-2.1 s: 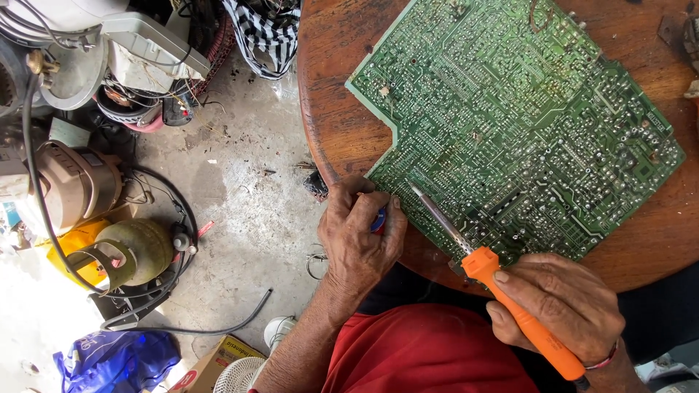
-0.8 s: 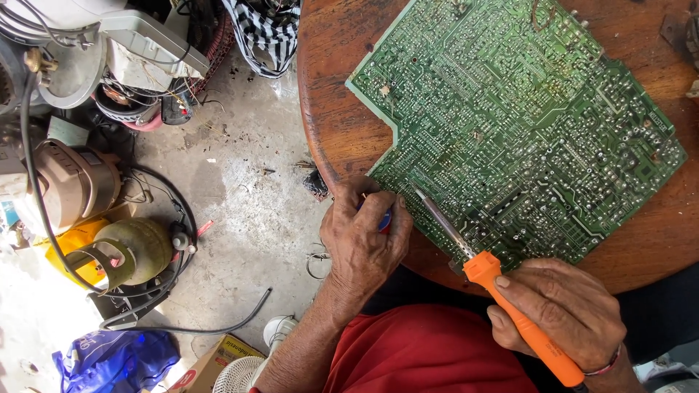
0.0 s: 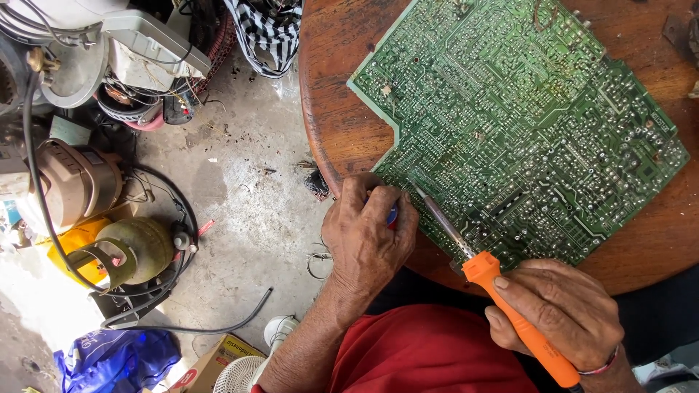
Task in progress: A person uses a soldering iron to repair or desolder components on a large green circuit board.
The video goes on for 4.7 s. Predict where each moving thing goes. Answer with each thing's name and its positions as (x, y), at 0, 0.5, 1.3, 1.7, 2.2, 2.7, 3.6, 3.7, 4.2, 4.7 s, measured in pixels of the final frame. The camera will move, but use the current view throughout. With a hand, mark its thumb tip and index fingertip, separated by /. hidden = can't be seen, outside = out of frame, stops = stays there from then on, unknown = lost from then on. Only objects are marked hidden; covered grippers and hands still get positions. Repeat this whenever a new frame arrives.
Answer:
small blue and red spool of solder wire: (390, 216) (392, 214) (380, 227) (373, 224) stops
left hand: (403, 191)/(398, 195) (404, 192)/(398, 193) (397, 204)/(392, 203) (389, 206)/(385, 201) stops

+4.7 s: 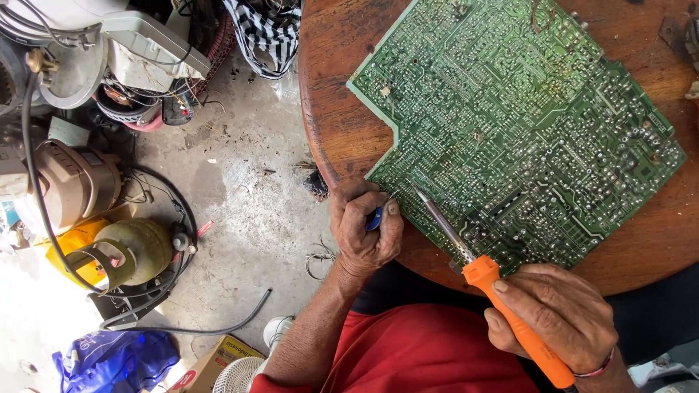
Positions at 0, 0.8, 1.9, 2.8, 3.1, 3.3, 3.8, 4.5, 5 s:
orange soldering iron: (494, 289) (498, 292) (538, 260) (540, 287) (517, 297) (512, 293) (502, 287) (496, 284) (493, 284)
small blue and red spool of solder wire: (372, 221) (381, 218) (465, 311) (371, 250) (372, 241) (375, 238) (378, 233) stops
left hand: (389, 203)/(384, 199) (397, 199)/(391, 194) (480, 293)/(476, 312) (393, 234)/(384, 237) (391, 222)/(384, 226) (392, 217)/(385, 223) (396, 211)/(388, 218) stops
right hand: (483, 308)/(498, 284) (493, 309)/(504, 287) (495, 304)/(549, 288) (560, 307)/(532, 293) (518, 326)/(531, 295) (513, 321)/(524, 293) (503, 313)/(511, 285) (495, 308)/(505, 281) (491, 309)/(501, 282)

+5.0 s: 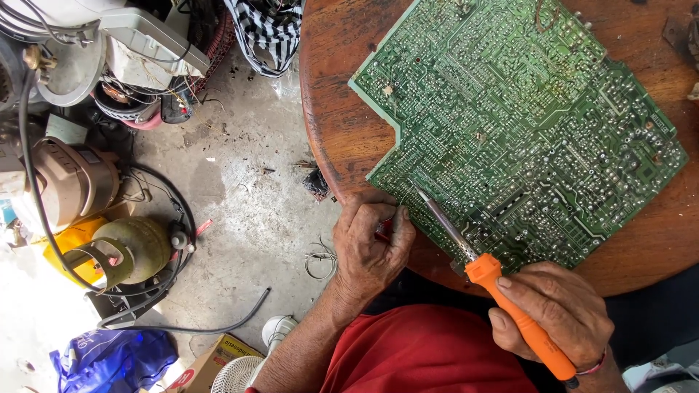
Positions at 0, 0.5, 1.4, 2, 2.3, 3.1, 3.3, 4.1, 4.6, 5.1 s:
orange soldering iron: (495, 284) (493, 287) (495, 288) (487, 283) (486, 281) (487, 284) (487, 281) (505, 268) (518, 264) (514, 269)
right hand: (493, 309)/(503, 282) (489, 311)/(502, 284) (490, 313)/(502, 286) (481, 308)/(495, 282) (478, 306)/(493, 281) (482, 311)/(496, 284) (481, 309)/(496, 282) (515, 294)/(520, 264) (529, 288)/(530, 263) (527, 293)/(528, 265)

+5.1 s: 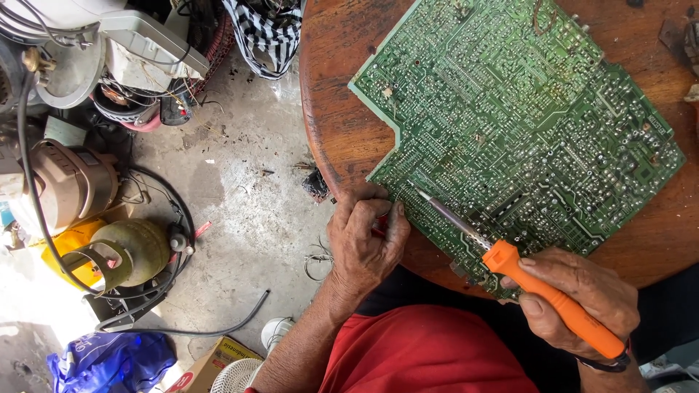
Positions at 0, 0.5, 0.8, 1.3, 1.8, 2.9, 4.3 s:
right hand: (526, 293)/(527, 264) (517, 298)/(521, 269) (512, 297)/(519, 269) (518, 297)/(524, 271) (516, 297)/(522, 272) (515, 304)/(522, 274) (513, 303)/(520, 275)

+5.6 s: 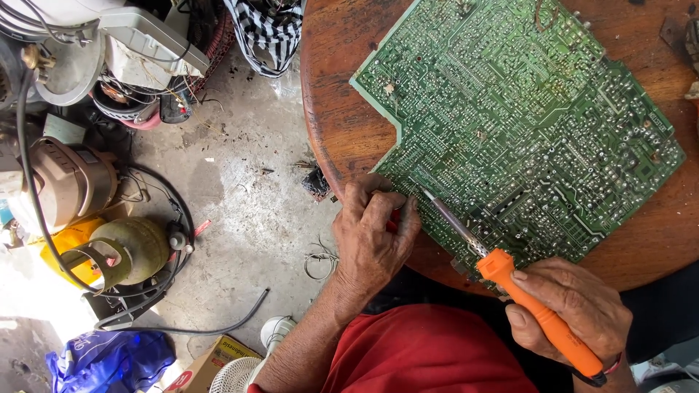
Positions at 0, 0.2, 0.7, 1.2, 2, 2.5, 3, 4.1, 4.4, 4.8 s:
orange soldering iron: (508, 279) (508, 280) (510, 282) (513, 282) (511, 282) (511, 282) (514, 285) (514, 284) (511, 284) (533, 284)
small blue and red spool of solder wire: (393, 222) (393, 222) (395, 223) (395, 222) (397, 221) (397, 221) (397, 222) (361, 229) (356, 226) (384, 242)
left hand: (412, 200)/(402, 202) (412, 199)/(401, 203) (414, 201)/(404, 203) (414, 200)/(405, 202) (409, 200)/(404, 198) (412, 200)/(405, 199) (413, 198)/(406, 199) (384, 207)/(377, 213) (371, 210)/(363, 183) (387, 209)/(396, 197)
right hand: (512, 304)/(518, 274) (512, 304)/(517, 274) (515, 307)/(520, 277) (516, 307)/(522, 277) (515, 307)/(521, 277) (514, 308)/(520, 278) (516, 308)/(522, 278) (516, 308)/(524, 279) (515, 309)/(521, 278) (537, 312)/(552, 288)

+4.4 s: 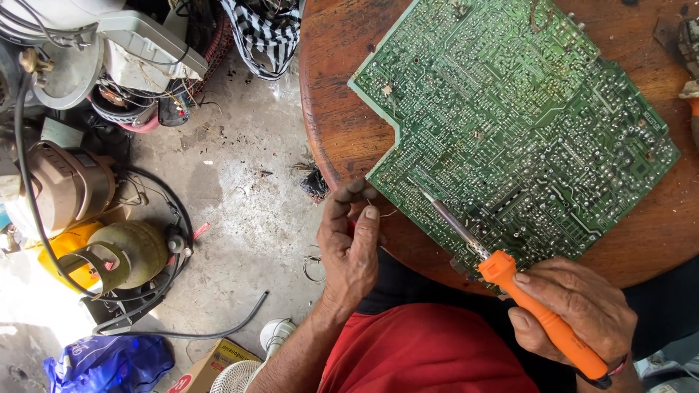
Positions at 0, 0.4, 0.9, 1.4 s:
orange soldering iron: (510, 283) (532, 282) (544, 279) (546, 274)
large green circuit board: (510, 128) (509, 137) (518, 149) (528, 148)
small blue and red spool of solder wire: (355, 226) (383, 241) (416, 248) (418, 256)
left hand: (370, 210)/(362, 183) (386, 209)/(395, 197) (419, 220)/(426, 224) (423, 223)/(429, 215)
right hand: (514, 307)/(519, 276) (535, 310)/(550, 286) (527, 316)/(548, 304) (513, 302)/(535, 301)

